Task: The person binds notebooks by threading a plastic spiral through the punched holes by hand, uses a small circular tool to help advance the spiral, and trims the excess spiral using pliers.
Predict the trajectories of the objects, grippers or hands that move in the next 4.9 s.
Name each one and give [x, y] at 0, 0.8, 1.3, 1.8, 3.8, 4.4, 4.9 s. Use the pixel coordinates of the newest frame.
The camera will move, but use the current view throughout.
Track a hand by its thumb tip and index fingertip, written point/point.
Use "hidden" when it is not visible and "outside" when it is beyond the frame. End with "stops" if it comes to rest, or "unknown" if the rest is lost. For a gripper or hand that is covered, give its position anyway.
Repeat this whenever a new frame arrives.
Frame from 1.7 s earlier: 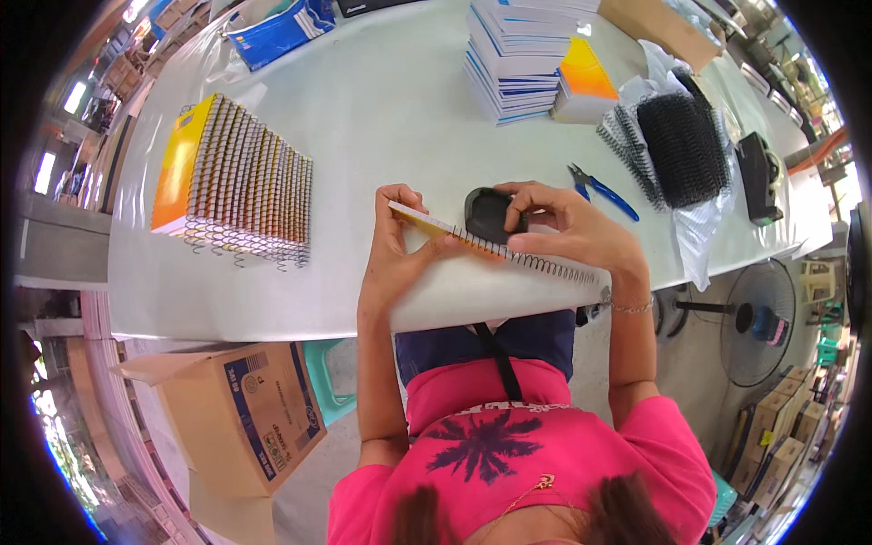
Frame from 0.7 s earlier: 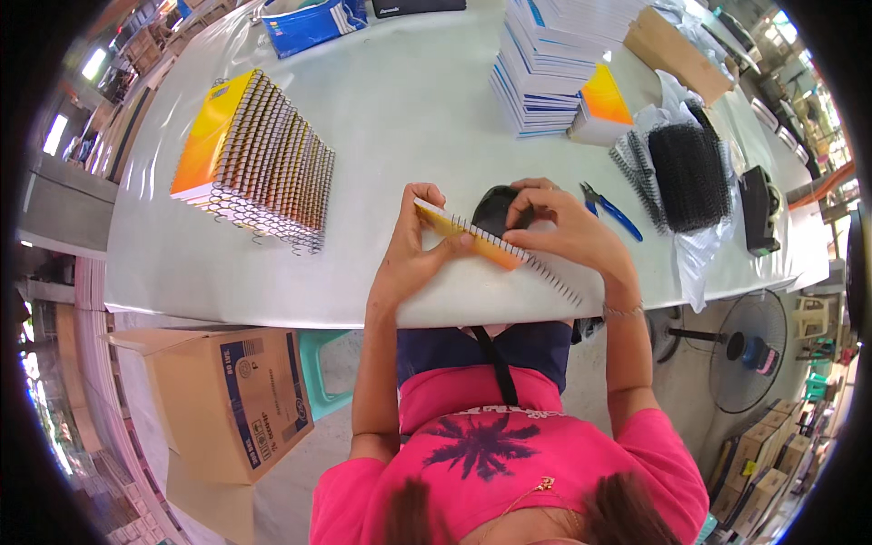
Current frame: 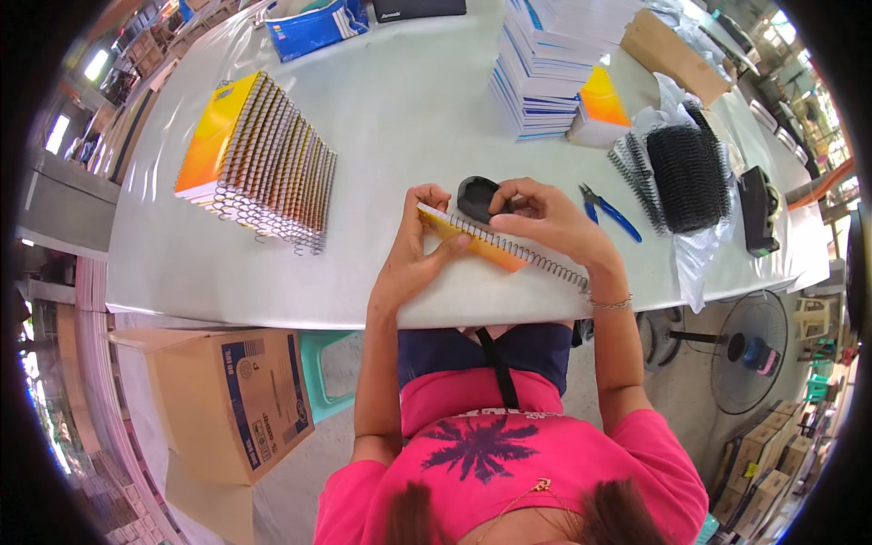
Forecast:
yellow-orange notebook: [473, 241] [472, 242] [477, 245] [483, 249] [486, 234] [198, 105] [207, 136]
black plastic spiral coil: [519, 252] [524, 252] [502, 236] [496, 237] [480, 208] [162, 93] [185, 124]
black rounded tool: [484, 200] [481, 218] [485, 198] [518, 182] [557, 170] stops
blue-handled pliers: [604, 210] [604, 210] [604, 210] [604, 210] [478, 301] [565, 219] [595, 223]
left hand: [467, 240]/[444, 194] [447, 230]/[441, 193] [448, 233]/[443, 192] [453, 232]/[448, 200] [441, 250]/[439, 228] [137, 137]/[141, 136] [162, 171]/[164, 174]
right hand: [496, 223]/[497, 213] [508, 241]/[490, 227] [495, 219]/[486, 208] [522, 198]/[523, 193] [465, 312]/[449, 293] [557, 239]/[576, 201] [585, 247]/[603, 212]

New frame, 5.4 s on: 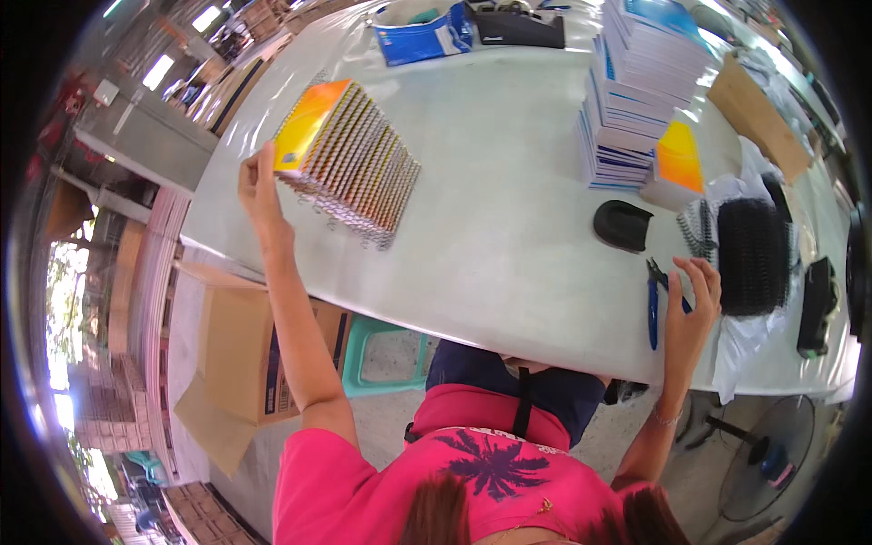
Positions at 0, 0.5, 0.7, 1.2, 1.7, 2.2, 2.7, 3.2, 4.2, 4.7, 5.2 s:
yellow-orange notebook: [679, 157] [679, 157] [673, 151] [685, 150] [613, 266] [528, 262] [532, 257] [523, 257] [525, 253] [521, 247] [512, 249]
black plastic spiral coil: hidden hidden hidden hidden hidden hidden hidden [777, 282] [591, 273] [585, 262] [565, 263]
left hand: [265, 147]/[269, 148] [225, 190]/[210, 190] [234, 203]/[228, 198] [502, 176]/[496, 157] [583, 256]/[601, 243] [519, 271]/[532, 260] [569, 281]/[544, 256] [564, 275]/[542, 263] [562, 276]/[548, 253] [557, 261]/[547, 239] [540, 261]/[510, 227]
right hand: [673, 277]/[679, 263] [681, 164]/[692, 163] [682, 171]/[690, 173] [704, 177]/[710, 171] [631, 273]/[628, 250] [753, 278]/[761, 276] [762, 280]/[766, 280] [782, 270]/[786, 265] [576, 275]/[584, 264] [583, 271]/[585, 263] [563, 272]/[567, 263]

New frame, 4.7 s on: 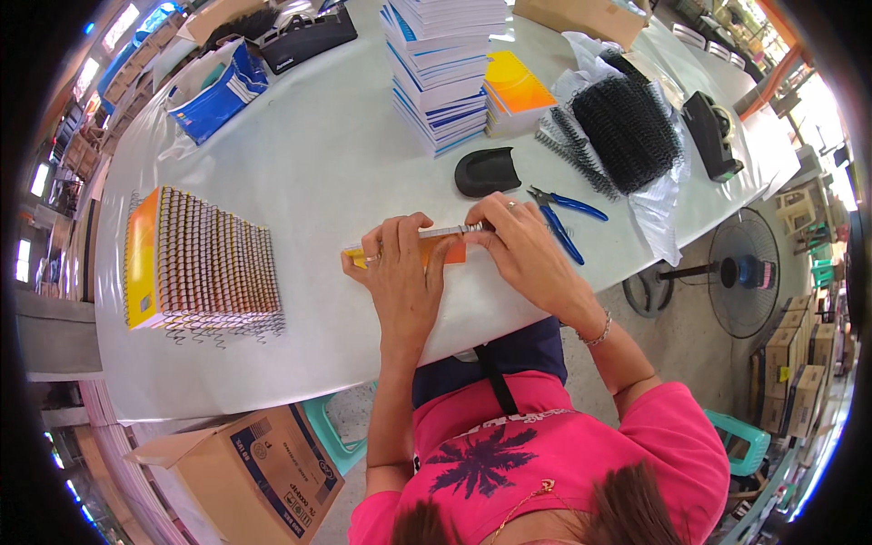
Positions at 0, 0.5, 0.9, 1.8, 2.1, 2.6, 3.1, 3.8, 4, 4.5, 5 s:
yellow-orange notebook: [406, 251] [401, 258] [407, 257] [404, 260] [404, 262] [410, 261] [402, 266] [407, 269] stops
black plastic spiral coil: [474, 228] [456, 239] [502, 238] [513, 262] [493, 265] [503, 257] [510, 275] [476, 286] [486, 291] [474, 276] [469, 276]
black rounded tool: [486, 172] [486, 172] [484, 175] [490, 232] [474, 226] [483, 215] [471, 258] [451, 229] [453, 257] [434, 235] [415, 245]
left hand: [446, 241]/[425, 226] [431, 251]/[384, 236] [440, 253]/[391, 246] [436, 262]/[384, 246] [436, 266]/[387, 248] [440, 264]/[365, 235] [440, 270]/[357, 232] [431, 281]/[362, 222] [435, 279]/[361, 220] [435, 278]/[364, 222] [419, 266]/[362, 219]
right hand: [478, 237]/[475, 228] [458, 249]/[457, 238] [497, 181]/[492, 172] [529, 250]/[488, 237] [475, 259]/[469, 229] [512, 248]/[476, 218] [489, 283]/[466, 250] [462, 270]/[452, 240] [476, 280]/[451, 256] [449, 247]/[433, 239] [432, 267]/[418, 242]

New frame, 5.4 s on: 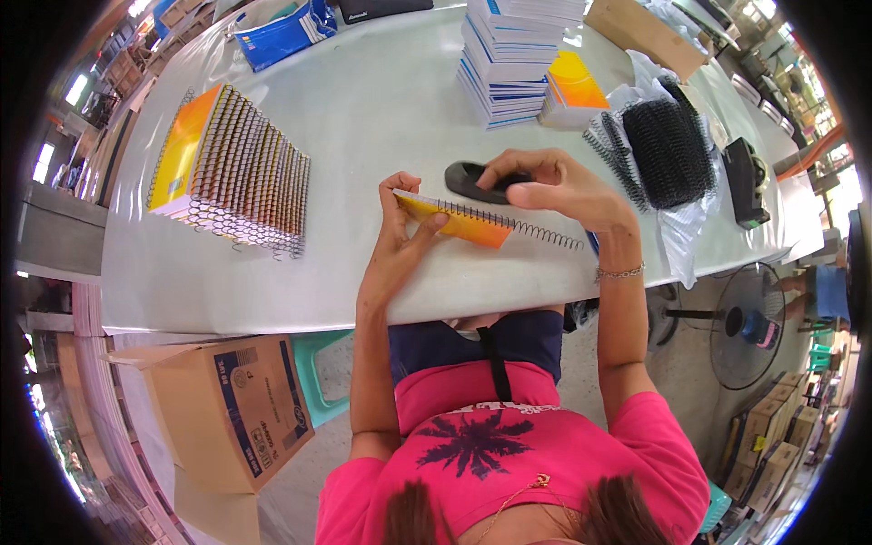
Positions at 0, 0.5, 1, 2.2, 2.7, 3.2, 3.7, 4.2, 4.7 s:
yellow-orange notebook: [455, 222] [455, 223] [455, 223] [409, 204] [459, 227] [458, 229] [477, 223] [449, 212] [465, 206]
black plastic spiral coil: [508, 223] [502, 221] [494, 221] hidden [483, 213] [485, 218] [497, 207] [468, 196] [440, 202]
black rounded tool: [481, 183] [469, 187] [462, 183] [445, 238] [463, 185] [452, 190] [478, 165] [537, 151] [537, 151]
left hand: [447, 216]/[415, 180] [439, 216]/[416, 188] [440, 215]/[418, 181] [420, 210]/[418, 180] [424, 210]/[417, 192] [423, 210]/[416, 181] [442, 208]/[436, 179] [437, 208]/[428, 191] [424, 215]/[416, 206]
right hand: [504, 204]/[480, 195] [475, 203]/[473, 189] [467, 209]/[467, 193] [470, 279]/[460, 250] [463, 207]/[466, 188] [470, 213]/[466, 196] [482, 180]/[485, 166] [449, 207]/[450, 190] [445, 210]/[440, 200]

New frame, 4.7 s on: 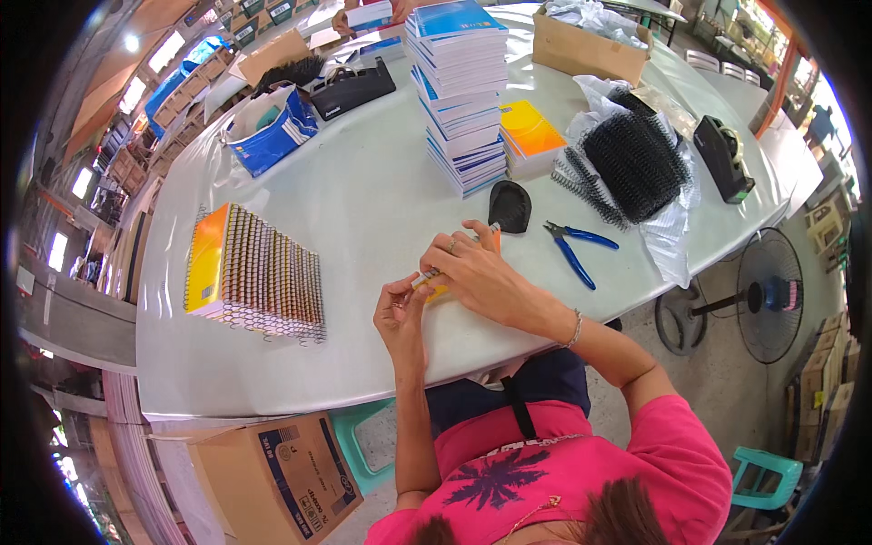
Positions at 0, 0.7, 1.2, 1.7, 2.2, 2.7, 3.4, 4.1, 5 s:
yellow-orange notebook: [456, 272] [455, 273] [453, 274] [463, 263] [462, 263] [464, 262] [467, 262] [177, 227] [187, 271]
black plastic spiral coil: [433, 274] [437, 269] [438, 273] [458, 253] [459, 254] [460, 253] [462, 254] [135, 225] [202, 267]
blue-handled pliers: [574, 245] [574, 245] [574, 245] [570, 245] [462, 313] [456, 311] [474, 323] [574, 231] [576, 236]
left hand: [423, 288]/[415, 281] [427, 289]/[416, 286] [427, 290]/[416, 287] [438, 286]/[430, 270] [437, 286]/[433, 269] [433, 289]/[429, 268] [435, 295]/[434, 272] [131, 270]/[125, 255] [187, 209]/[212, 218]
right hand: [438, 281]/[431, 273] [431, 284]/[435, 277] [431, 283]/[431, 277] [565, 262]/[578, 228] [473, 334]/[469, 288] [462, 331]/[460, 289] [480, 300]/[457, 320] [572, 241]/[576, 216] [573, 246]/[577, 220]

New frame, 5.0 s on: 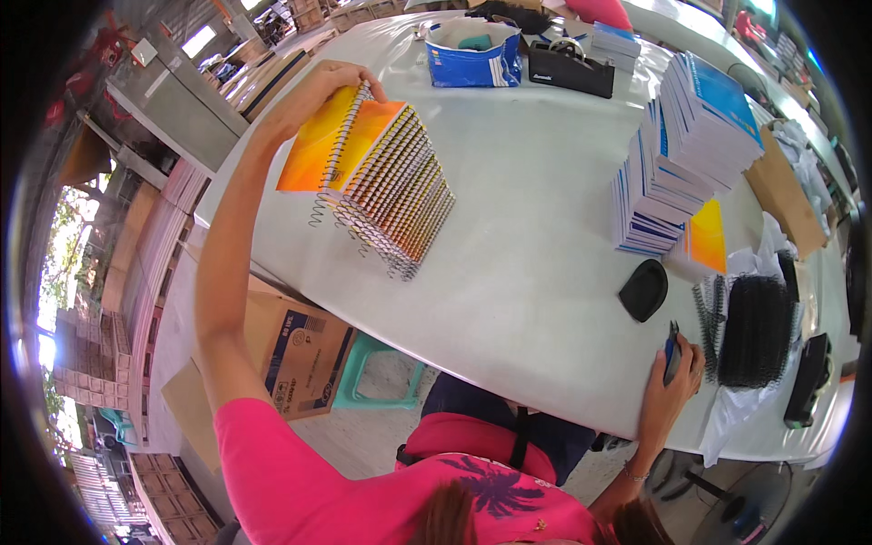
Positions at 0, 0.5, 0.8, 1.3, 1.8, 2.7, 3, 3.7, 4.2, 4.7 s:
yellow-orange notebook: [322, 139] [339, 141] [344, 145] [346, 150] stops
black plastic spiral coil: [339, 144] [348, 146] [358, 149] [363, 155] stops
left hand: [356, 80]/[377, 103] [386, 84]/[410, 104] [395, 89]/[415, 104] [398, 99]/[418, 110] [399, 96]/[419, 109] [413, 87]/[426, 90] [414, 87]/[426, 87] [398, 86]/[415, 88] [389, 87]/[405, 91] [389, 86]/[403, 93]

